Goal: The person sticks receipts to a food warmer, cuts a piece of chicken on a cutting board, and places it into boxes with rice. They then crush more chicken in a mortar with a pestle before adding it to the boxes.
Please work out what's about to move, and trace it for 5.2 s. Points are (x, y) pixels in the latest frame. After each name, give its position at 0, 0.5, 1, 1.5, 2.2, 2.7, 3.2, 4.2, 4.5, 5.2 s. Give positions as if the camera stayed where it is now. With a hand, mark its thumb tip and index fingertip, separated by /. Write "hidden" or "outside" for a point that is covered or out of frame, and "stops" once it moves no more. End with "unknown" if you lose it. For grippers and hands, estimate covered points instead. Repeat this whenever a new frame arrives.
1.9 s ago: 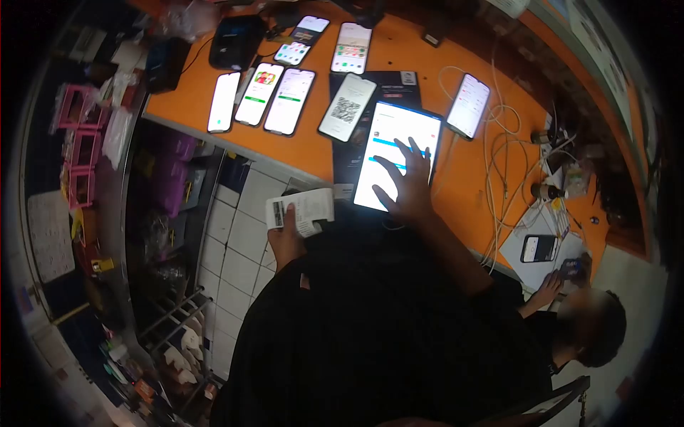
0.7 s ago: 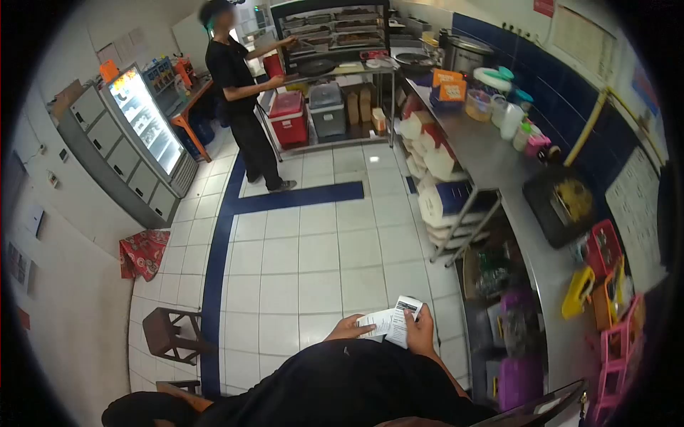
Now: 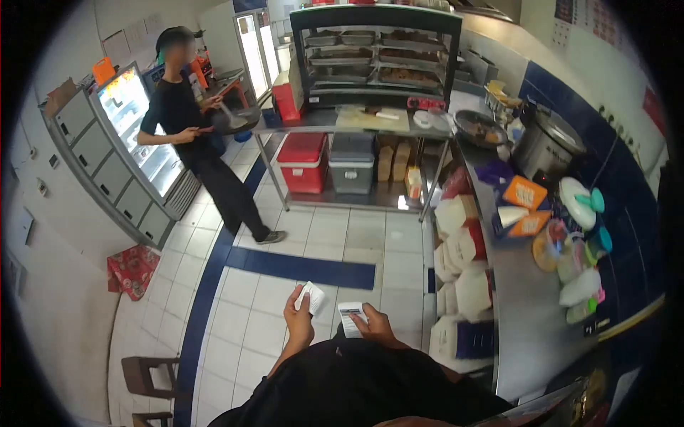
long white paper receipt: (311, 298) (344, 120) (362, 20) (352, 16) stops
curled white paper receipt: (352, 318) (445, 161) (387, 25) (387, 15) (381, 13) stops
left hand: (307, 294)/(301, 286) (344, 118)/(338, 106) (365, 23)/(361, 12) (352, 20)/(349, 7) (352, 19)/(350, 6) (353, 18)/(353, 5) (356, 21)/(347, 1) (338, 123)/(340, 127) (339, 113)/(338, 114) (338, 100)/(345, 99)
right hand: (354, 312)/(359, 309) (446, 155)/(447, 154) (387, 20)/(391, 18) (389, 13)/(387, 6) (382, 10)/(384, 6) (374, 14)/(378, 6) (372, 15)/(374, 3) (340, 116)/(342, 114) (345, 116)/(346, 116) (340, 96)/(340, 94)

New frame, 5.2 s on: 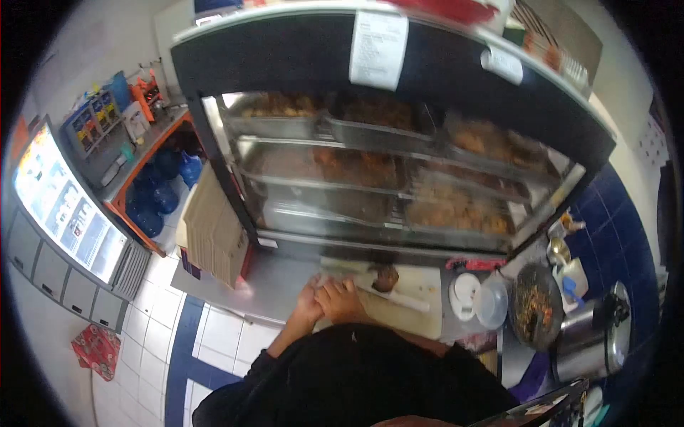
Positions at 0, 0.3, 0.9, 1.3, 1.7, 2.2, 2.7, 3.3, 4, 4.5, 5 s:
large knife with white handle: (383, 295) (383, 295) (383, 295) (374, 288) (369, 287) (427, 311) (365, 327) (409, 344) (439, 336) (416, 309) (405, 310)
round dark brown piece of grilled meat: (385, 278) (385, 278) (385, 278) (385, 278) (385, 278) (385, 278) (385, 278) (385, 278) (385, 275) (378, 286) (372, 304)
left hand: (314, 274)/(331, 272) (297, 274)/(315, 268) (300, 262)/(332, 251) (305, 265)/(313, 261) (303, 280)/(308, 277) (341, 294)/(337, 293) (313, 295)/(310, 295) (357, 292)/(353, 277) (394, 286)/(372, 263) (385, 306)/(363, 273) (379, 318)/(361, 287)
right hand: (320, 299)/(319, 293) (320, 309)/(319, 299) (315, 321)/(312, 314) (410, 307)/(413, 294) (399, 317)/(401, 302) (445, 342)/(445, 331) (403, 353)/(402, 338) (437, 369)/(437, 359) (453, 371)/(456, 361) (437, 334)/(439, 324) (432, 347)/(434, 332)

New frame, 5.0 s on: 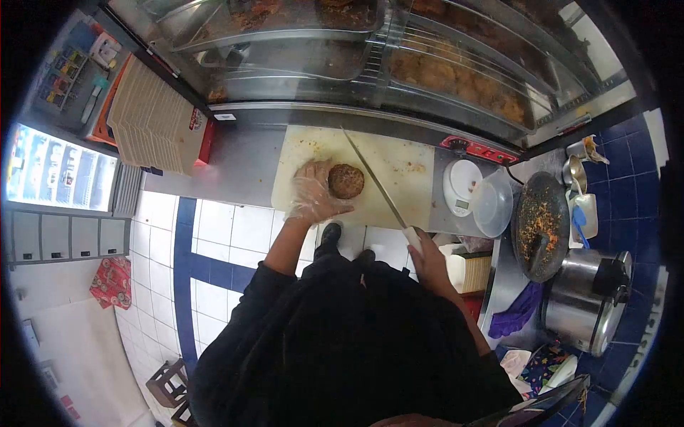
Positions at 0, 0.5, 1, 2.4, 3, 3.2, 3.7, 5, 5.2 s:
large knife with white handle: (384, 192) (351, 185) (348, 182) (347, 193) (401, 204) (382, 214) (360, 208) (359, 234) (395, 264)
round dark brown piece of grilled meat: (345, 180) (346, 182) (346, 182) (346, 182) (340, 179) (345, 183) (348, 178) (374, 192) (415, 212)
left hand: (350, 200)/(328, 159) (344, 154)/(338, 143) (340, 147)/(328, 147) (338, 155)/(332, 156) (313, 202)/(344, 156) (327, 196)/(365, 153) (332, 194)/(355, 149) (370, 217)/(388, 182) (417, 243)/(440, 222)
right hand: (410, 247)/(416, 227) (379, 219)/(382, 220) (370, 213)/(377, 215) (367, 220)/(377, 219) (415, 255)/(409, 263) (399, 256)/(391, 265) (369, 246)/(351, 255) (361, 260)/(337, 262) (393, 285)/(369, 283)

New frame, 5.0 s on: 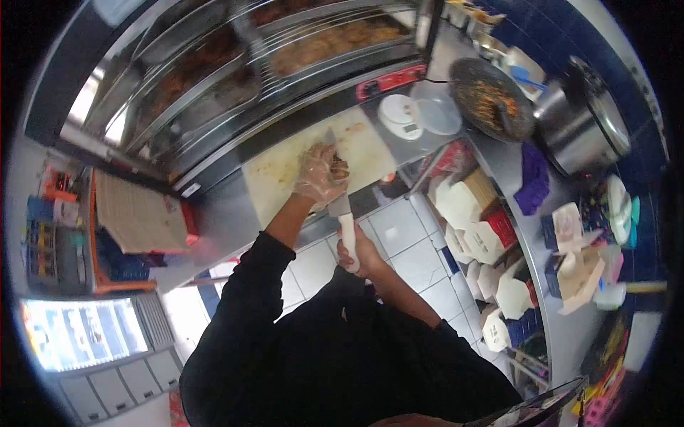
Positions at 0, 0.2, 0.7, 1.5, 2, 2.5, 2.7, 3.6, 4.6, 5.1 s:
large knife with white handle: (340, 200) (383, 200) (542, 245) (581, 309) (621, 298) (598, 365) (591, 372) (613, 155) (521, 22) (521, 25)
round dark brown piece of grilled meat: (336, 169) (376, 159) (548, 215) (554, 281) (551, 279) (551, 279) (551, 279) hidden hidden hidden
sliding glass door of food warmer: (326, 37) (326, 37) (326, 37) (326, 37) (326, 37) (326, 37) (326, 37) (332, 11) (212, 77) (212, 77)
left hand: (342, 185)/(335, 148) (390, 174)/(392, 143) (563, 235)/(581, 211) (585, 280)/(590, 273) (570, 261)/(578, 255) (582, 274)/(579, 270) (582, 276)/(575, 270) (424, 14)/(430, 7) outside outside
right hand: (357, 220)/(339, 235) (396, 219)/(374, 230) (536, 268)/(519, 260) (569, 342)/(557, 340) (607, 323)/(598, 311) (574, 384)/(565, 371) (571, 389)/(563, 376) (592, 188)/(577, 168) (533, 56)/(514, 57) (535, 59)/(517, 60)

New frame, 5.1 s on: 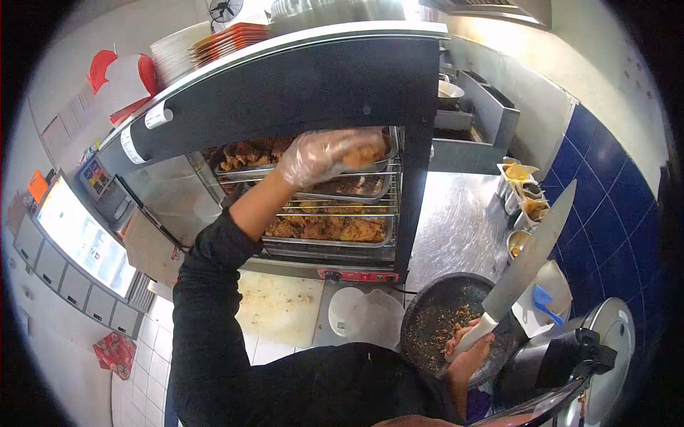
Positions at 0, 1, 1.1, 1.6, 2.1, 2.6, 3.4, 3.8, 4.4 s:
large knife with white handle: (522, 273) (263, 292) (264, 295) (255, 307) (256, 299) (258, 296) (254, 312) (246, 307) (254, 297)
golden fried chicken piece: (361, 154) (250, 299) (261, 303) (259, 303) (259, 303) (259, 303) (259, 303) (259, 303) (247, 295)
left hand: (350, 161)/(374, 137) (238, 297)/(236, 286) (251, 298)/(251, 288) (248, 291)/(250, 283) (250, 285)/(250, 283) (239, 274)/(239, 279) (248, 296)/(252, 300) (238, 289)/(238, 289) (226, 329)/(237, 314)
right hand: (497, 335)/(475, 324) (276, 328)/(285, 321) (271, 327)/(281, 325) (264, 314)/(277, 326) (267, 310)/(284, 318) (264, 303)/(282, 309) (263, 322)/(281, 327) (253, 316)/(271, 322) (267, 315)/(279, 321)

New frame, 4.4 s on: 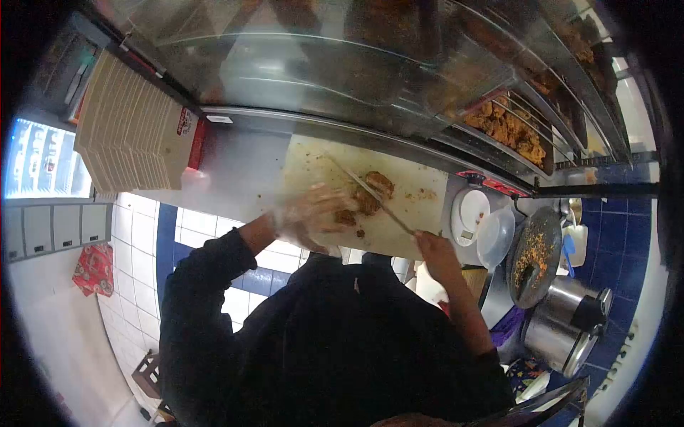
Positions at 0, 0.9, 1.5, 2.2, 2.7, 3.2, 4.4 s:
large knife with white handle: (376, 199) (404, 206) (410, 196) stops
round dark brown piece of grilled meat: hidden hidden (473, 422) outside outside hidden hidden
golden fried chicken piece: (366, 196) (390, 184) (499, 370) (472, 383) outside hidden hidden
paper takeaway box with plain rice: hidden (471, 418) (471, 418) (458, 416) outside hidden hidden
paper takeaway box with wrapped rice: hidden (491, 381) (491, 381) (484, 376) outside hidden outside
left hand: (323, 255)/(343, 227) (366, 156)/(392, 157) (514, 372)/(510, 377) (461, 389)/(464, 389) outside (443, 399)/(470, 366) (143, 324)/(162, 243)
right hand: (417, 236)/(417, 236) (408, 231)/(419, 226) (411, 395)/(419, 395) (433, 419)/(434, 421) outside (474, 387)/(481, 388) unknown

